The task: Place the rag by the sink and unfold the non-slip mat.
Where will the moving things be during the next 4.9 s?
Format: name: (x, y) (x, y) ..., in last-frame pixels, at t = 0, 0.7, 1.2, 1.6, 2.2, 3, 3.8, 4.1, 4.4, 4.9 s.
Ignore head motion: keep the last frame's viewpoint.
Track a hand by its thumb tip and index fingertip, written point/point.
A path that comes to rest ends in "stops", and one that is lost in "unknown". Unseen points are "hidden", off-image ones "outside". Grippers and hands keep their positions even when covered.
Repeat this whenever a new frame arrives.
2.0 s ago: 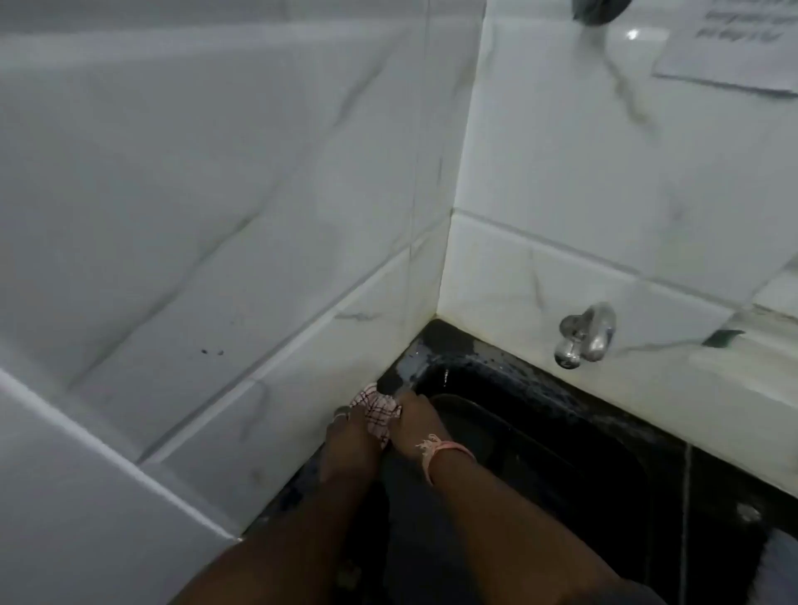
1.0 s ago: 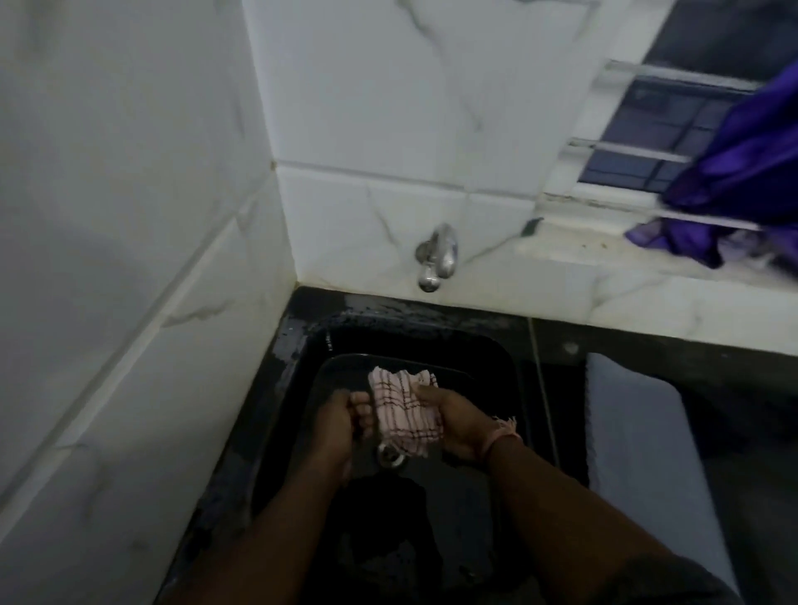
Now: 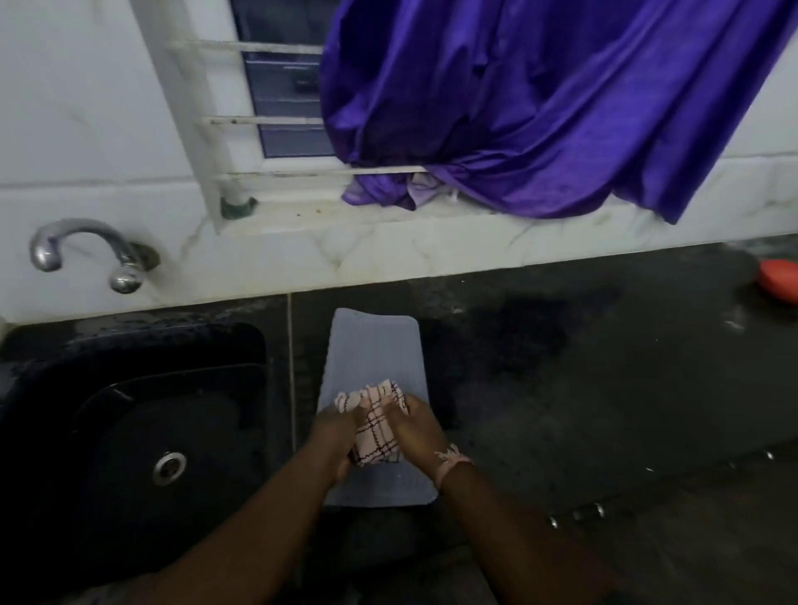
pink checkered rag: (373, 422) (480, 405) (491, 407) stops
grey ribbed non-slip mat: (377, 387) (372, 406) (380, 410) (388, 410) (387, 407) (387, 406) (387, 412) (370, 406) (367, 407) (353, 401)
left hand: (365, 408)/(373, 404) (421, 399)/(426, 400) (321, 419)/(333, 412) (362, 406)/(351, 422) (348, 403)/(343, 402) (333, 415)/(354, 397) (340, 394)/(325, 369) (292, 415)/(266, 428) (287, 446)/(289, 434) (280, 461)/(287, 443)
right hand: (385, 398)/(378, 401) (490, 410)/(512, 387) (418, 404)/(423, 395) (422, 392)/(423, 390) (428, 372)/(434, 376) (430, 371)/(437, 374) (424, 371)/(433, 372) (429, 365)/(429, 364) (425, 367)/(413, 355) (364, 324)/(360, 317)

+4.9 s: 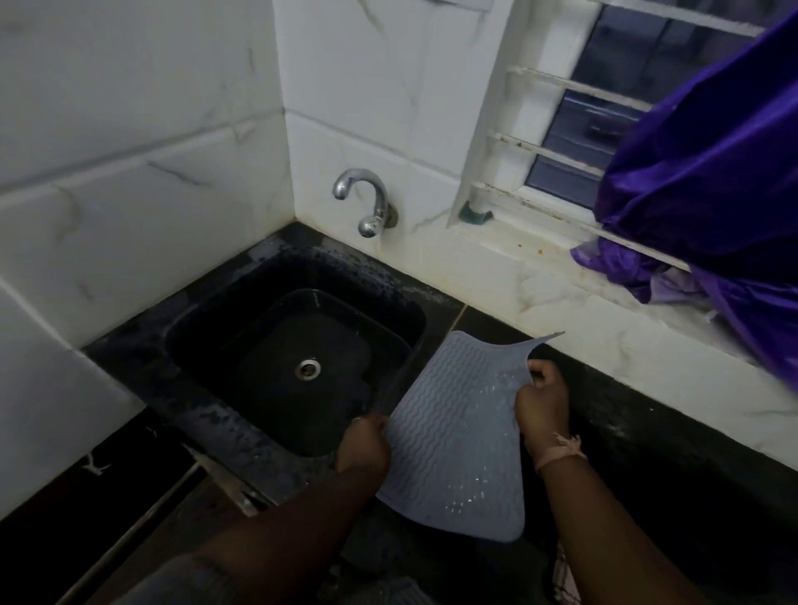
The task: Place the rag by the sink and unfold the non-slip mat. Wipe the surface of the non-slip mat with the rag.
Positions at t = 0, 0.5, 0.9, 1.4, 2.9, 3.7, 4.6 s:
pink checkered rag: (564, 580) (564, 580) (564, 580) (564, 580) (565, 583) (473, 547) (473, 502)
grey ribbed non-slip mat: (459, 434) (469, 392) (465, 367) (488, 387) (480, 451) (486, 441) (486, 441)
left hand: (374, 430)/(387, 421) (379, 436)/(385, 430) (386, 420)/(391, 413) (399, 408)/(401, 419) (377, 483)/(382, 460) (448, 506)/(469, 539) (461, 486)/(468, 498)
right hand: (517, 378)/(517, 369) (481, 297)/(479, 283) (478, 279)/(467, 256) (539, 326)/(527, 304) (561, 533)/(608, 540) (504, 569)/(494, 526) (490, 485)/(473, 474)

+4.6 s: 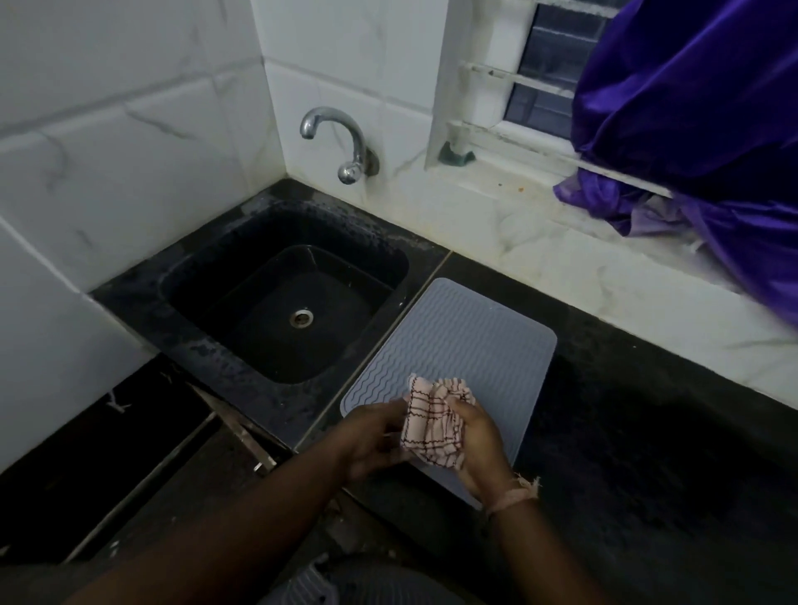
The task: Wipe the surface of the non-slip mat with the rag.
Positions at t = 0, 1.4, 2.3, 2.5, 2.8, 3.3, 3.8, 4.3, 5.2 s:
pink checkered rag: (435, 422) (443, 353) (364, 364) (362, 372) (359, 376) (365, 368) (374, 355) (399, 317) (398, 322)
grey ribbed non-slip mat: (459, 372) (460, 390) (460, 385) (461, 384) (461, 383) (458, 390) (458, 393) (455, 394) (454, 398)
left hand: (413, 399)/(423, 411) (350, 409)/(352, 404) (339, 404)/(339, 407) (337, 404)/(344, 406) (338, 401)/(345, 403) (344, 390)/(352, 391) (354, 385)/(362, 380) (355, 377)/(357, 384) (385, 349)/(385, 347)
right hand: (446, 402)/(433, 394) (436, 349)/(435, 325) (382, 382)/(369, 375) (375, 402)/(358, 385) (377, 398)/(359, 388) (372, 391)/(364, 387) (382, 384)/(373, 370) (407, 334)/(401, 325) (401, 351)/(397, 341)

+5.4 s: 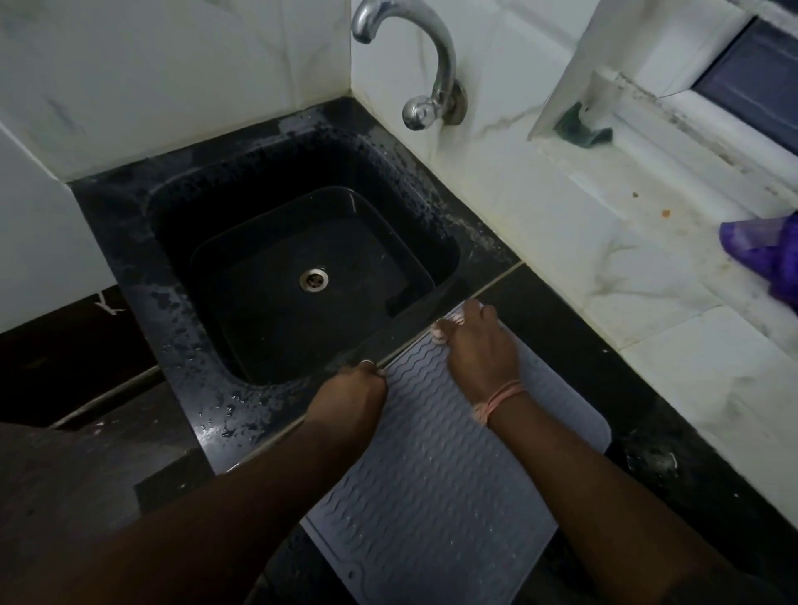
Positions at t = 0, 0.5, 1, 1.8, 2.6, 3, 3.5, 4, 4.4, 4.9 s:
pink checkered rag: (451, 321) (427, 338) (471, 299) (406, 348) (470, 306) (403, 361) (397, 366) (391, 372) (310, 432) (329, 416)
grey ribbed non-slip mat: (449, 459) (447, 453) (455, 445) (449, 469) (450, 469) (445, 475) (446, 474) (443, 473) (449, 469) (450, 471)
left hand: (385, 384)/(384, 372) (390, 381)/(390, 372) (357, 393)/(371, 376) (336, 405)/(329, 425) (315, 416)/(308, 440) (310, 418)/(306, 434) (286, 450)/(290, 457) (275, 448)/(274, 454) (278, 449)/(275, 458) (281, 445)/(275, 452)
right hand: (452, 342)/(446, 326) (426, 366)/(423, 348) (480, 316)/(474, 307) (411, 371)/(410, 352) (474, 329)/(475, 326) (401, 384)/(398, 378) (394, 394)/(393, 383) (401, 389)/(396, 376) (300, 460)/(302, 447) (329, 433)/(328, 422)

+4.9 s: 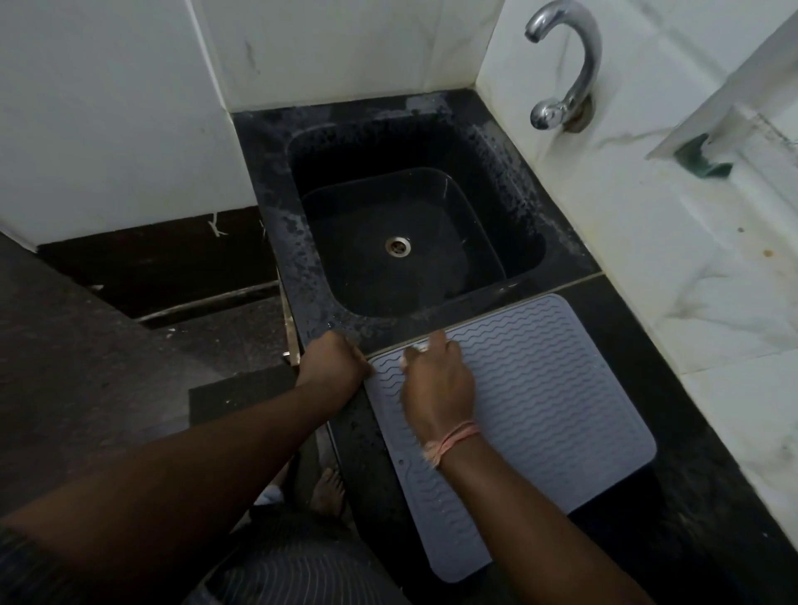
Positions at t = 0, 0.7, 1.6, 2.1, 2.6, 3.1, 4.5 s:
pink checkered rag: (415, 351) (391, 356) (487, 323) (480, 323) (552, 295) (499, 366) (376, 380)
left hand: (367, 365)/(361, 369) (364, 360)/(361, 367) (417, 349)/(419, 352) (427, 352)/(427, 352) (423, 349)/(422, 350) (485, 339)/(485, 345) (362, 369)/(364, 374)
right hand: (414, 364)/(411, 356) (392, 377)/(391, 370) (489, 337)/(486, 328) (472, 343)/(473, 336) (564, 301)/(568, 300) (515, 344)/(497, 330) (379, 385)/(380, 381)

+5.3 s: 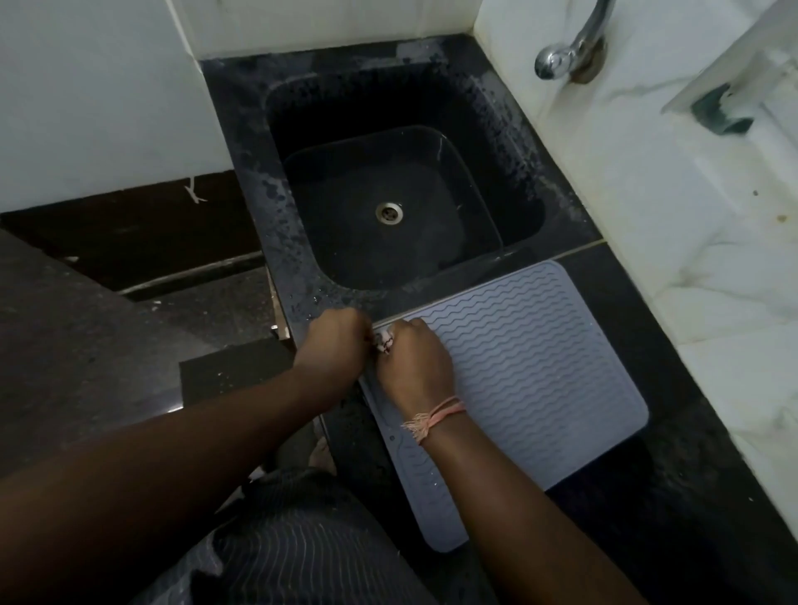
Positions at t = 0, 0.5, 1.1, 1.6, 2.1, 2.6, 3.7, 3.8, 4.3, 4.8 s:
pink checkered rag: (383, 341) (466, 305) (467, 299) (457, 305) (427, 320) (503, 279) (471, 298) (497, 286) (485, 290) (550, 258)
left hand: (363, 339)/(368, 344) (370, 336)/(376, 344) (379, 321)/(380, 331) (381, 324)/(378, 332) (411, 314)/(412, 325) (413, 310)/(414, 320) (439, 307)/(444, 309) (434, 306)/(442, 306) (453, 305)/(472, 289) (463, 298)/(454, 296)
right hand: (382, 345)/(389, 346) (462, 308)/(468, 311) (463, 304)/(470, 306) (459, 305)/(459, 306) (433, 326)/(431, 317) (502, 283)/(505, 280) (467, 302)/(468, 296) (491, 288)/(493, 284) (482, 288)/(482, 287) (549, 262)/(554, 263)

